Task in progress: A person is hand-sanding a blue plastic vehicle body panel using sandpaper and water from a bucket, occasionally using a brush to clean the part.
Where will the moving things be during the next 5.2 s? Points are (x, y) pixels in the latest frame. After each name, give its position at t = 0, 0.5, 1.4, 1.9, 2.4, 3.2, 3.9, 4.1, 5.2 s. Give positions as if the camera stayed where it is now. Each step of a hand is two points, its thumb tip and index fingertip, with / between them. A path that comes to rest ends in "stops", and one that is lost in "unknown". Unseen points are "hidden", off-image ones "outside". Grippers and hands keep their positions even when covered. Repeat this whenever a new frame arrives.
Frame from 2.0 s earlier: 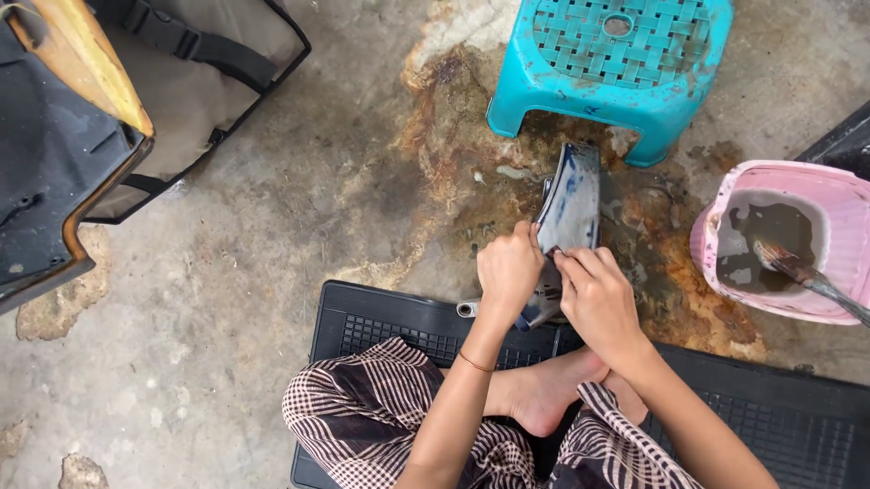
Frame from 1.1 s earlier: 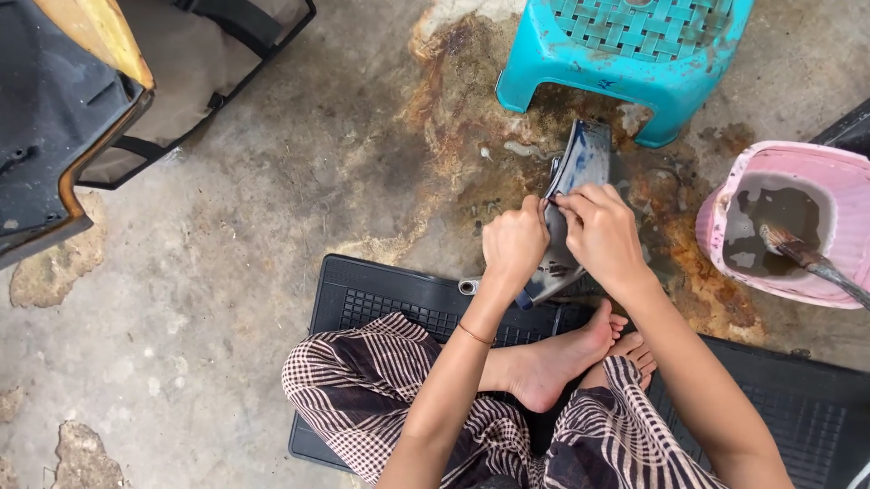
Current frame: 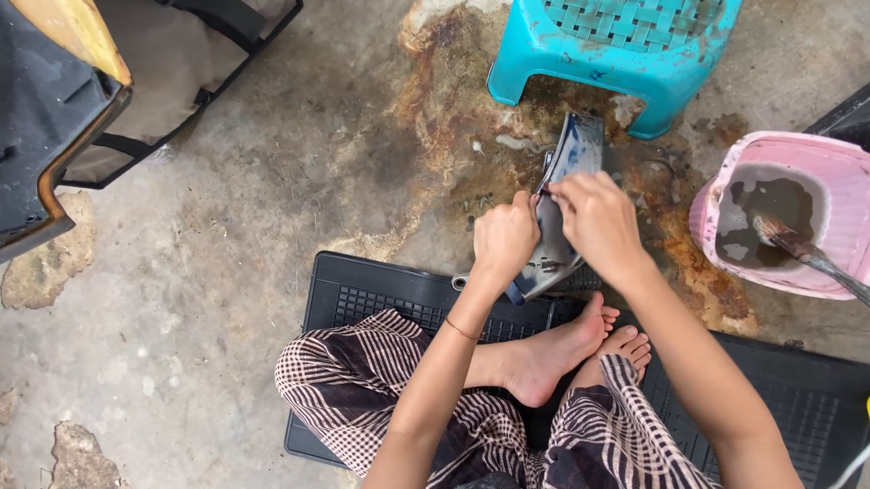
blue and grey plastic body panel: (564, 198) (567, 202) (566, 206) (568, 205) (567, 207) (555, 224) (566, 216) stops
small reddish-brown sandpaper piece: (545, 190) (548, 237) (533, 246) (534, 250) (526, 269) hidden hidden hidden (725, 255)
right hand: (557, 196)/(554, 198) (563, 245)/(549, 242) (550, 252)/(536, 249) (554, 257)/(535, 255) (543, 279)/(531, 281) outside (615, 345)/(630, 332) (614, 343)/(627, 330) (750, 273)/(742, 278)

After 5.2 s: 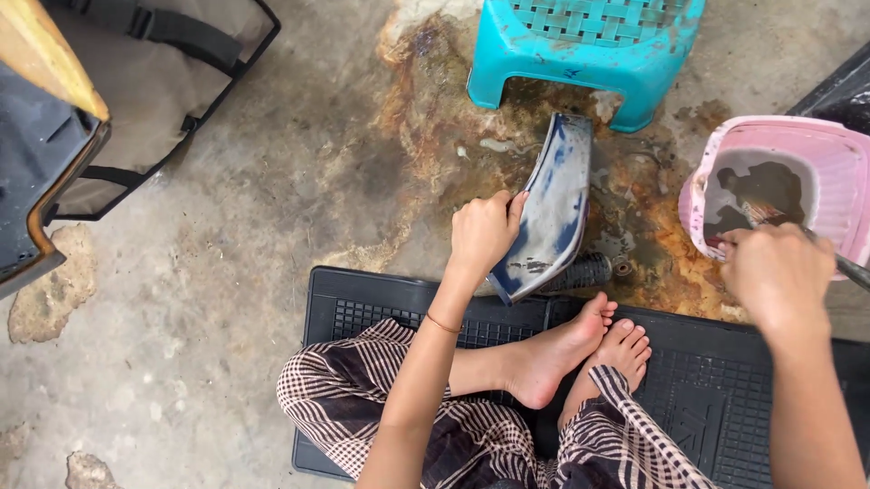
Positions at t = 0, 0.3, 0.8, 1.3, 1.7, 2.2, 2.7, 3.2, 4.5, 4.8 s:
small reddish-brown sandpaper piece: (715, 243) (680, 209) (529, 283) (538, 265) (532, 270) (529, 274) (517, 282) (532, 263) (558, 239) (558, 244)
right hand: (741, 260)/(734, 266) (703, 218)/(696, 201) (535, 292)/(531, 282) (544, 270)/(542, 268) (537, 276)/(539, 275) (537, 280)/(532, 278) (524, 290)/(523, 287) (539, 269)/(540, 272) (565, 241)/(569, 240) (564, 248)/(567, 246)

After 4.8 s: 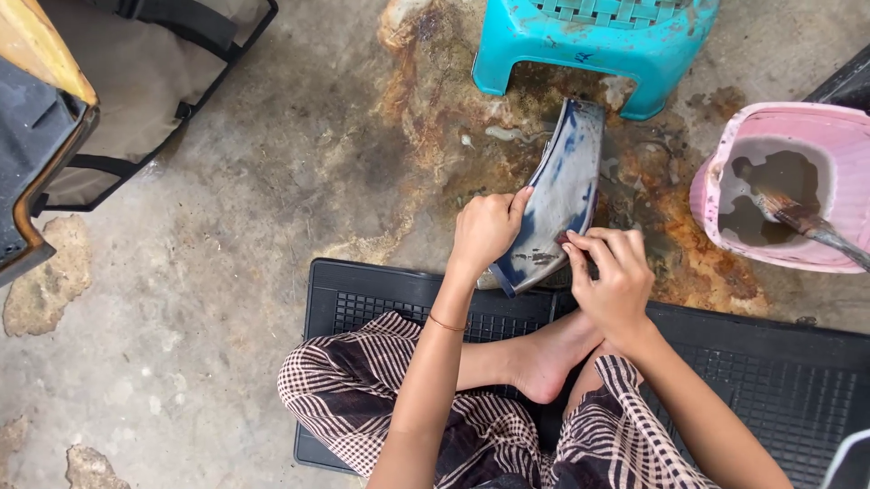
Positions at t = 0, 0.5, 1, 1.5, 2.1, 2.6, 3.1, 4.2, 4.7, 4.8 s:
small reddish-brown sandpaper piece: (563, 238) (557, 239) (530, 263) (531, 261) (532, 267) (537, 237) (530, 226) (533, 226) (515, 257) (537, 220)
right hand: (570, 241)/(572, 239) (564, 243)/(567, 248) (536, 268)/(536, 273) (537, 264)/(537, 271) (536, 272)/(534, 277) (539, 241)/(540, 242) (536, 230)/(536, 228) (540, 230)/(541, 231) (518, 261)/(521, 265) (536, 234)/(539, 237)

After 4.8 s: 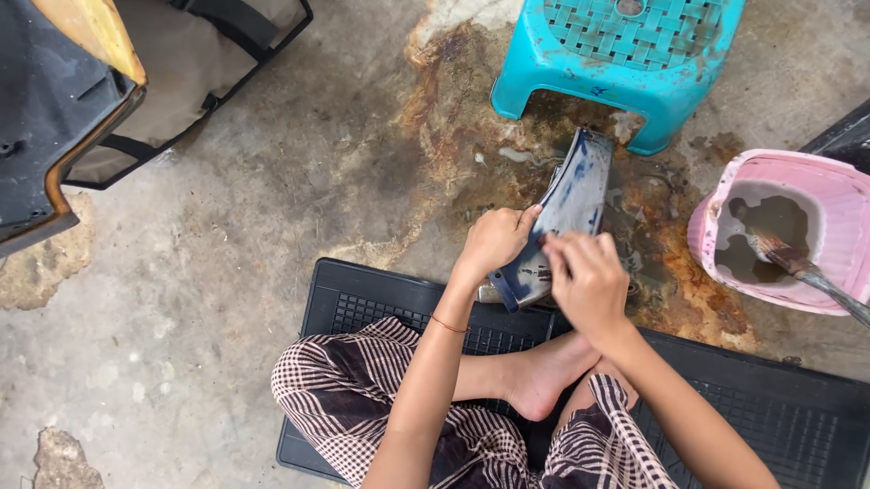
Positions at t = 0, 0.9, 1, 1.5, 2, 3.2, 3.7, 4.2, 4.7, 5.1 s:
small reddish-brown sandpaper piece: (545, 240) (498, 304) (500, 301) (529, 286) (556, 261) (515, 271) (516, 289) (521, 306) (515, 289) (520, 299)
right hand: (544, 254)/(546, 257) (505, 318)/(503, 304) (506, 305)/(506, 295) (532, 297)/(532, 285) (559, 266)/(562, 262) (521, 274)/(527, 287) (522, 292)/(522, 301) (529, 308)/(528, 316) (518, 294)/(513, 294) (526, 305)/(526, 309)

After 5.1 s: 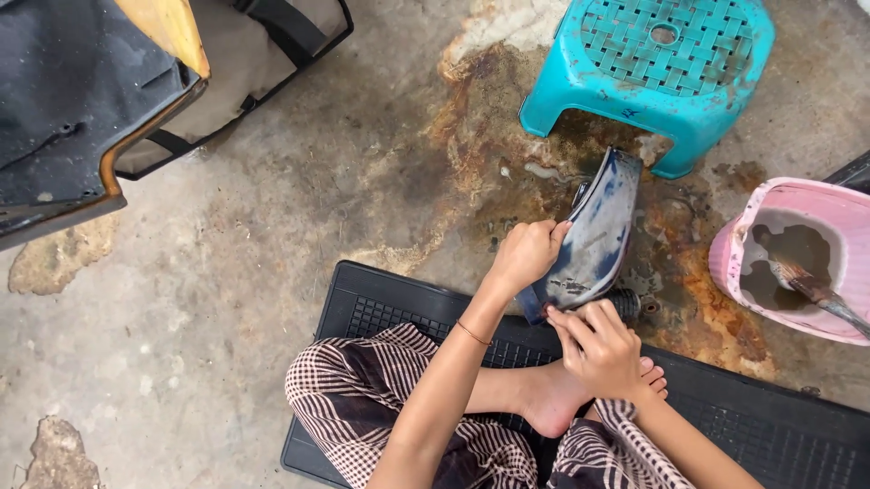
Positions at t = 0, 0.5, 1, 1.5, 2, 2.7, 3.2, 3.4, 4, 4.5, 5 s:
small reddish-brown sandpaper piece: (548, 310) (547, 285) (560, 283) (559, 297) (549, 312) (564, 289) (567, 279) (558, 287) (552, 273) (551, 291) (548, 300)
right hand: (554, 316)/(554, 320) (550, 287)/(554, 300) (567, 285)/(570, 294) (565, 302)/(567, 311) (556, 319)/(553, 318) (568, 293)/(564, 299) (571, 284)/(571, 285) (565, 290)/(564, 294) (558, 273)/(558, 275) (555, 291)/(553, 294) (554, 305)/(549, 303)

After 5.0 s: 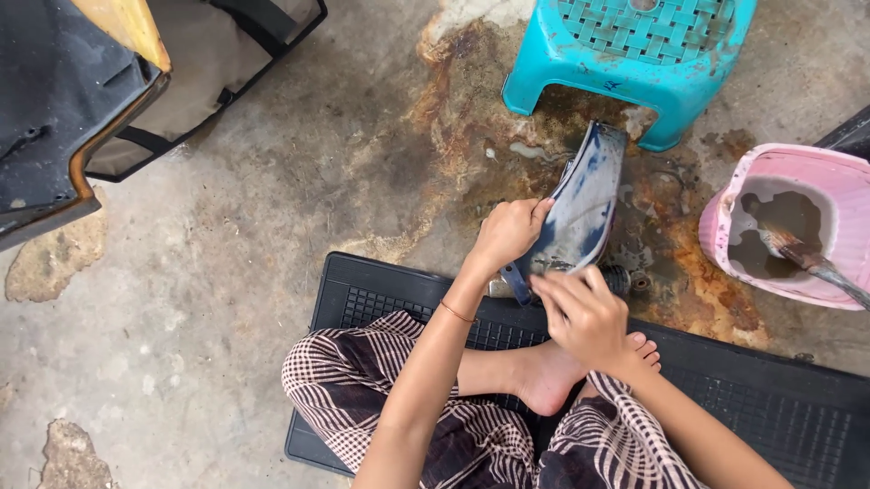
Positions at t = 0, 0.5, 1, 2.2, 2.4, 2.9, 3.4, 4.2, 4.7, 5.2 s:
small reddish-brown sandpaper piece: (533, 280) (527, 279) (534, 292) (537, 298) (527, 277) (537, 296) (531, 286) (533, 294) (535, 293) (542, 312)
right hand: (539, 285)/(534, 283) (537, 284)/(526, 279) (543, 296)/(535, 292) (540, 298)/(536, 298) (532, 276)/(523, 277) (540, 300)/(535, 299) (535, 288)/(528, 289) (540, 298)/(536, 297) (538, 296)/(533, 295) (550, 316)/(542, 313)

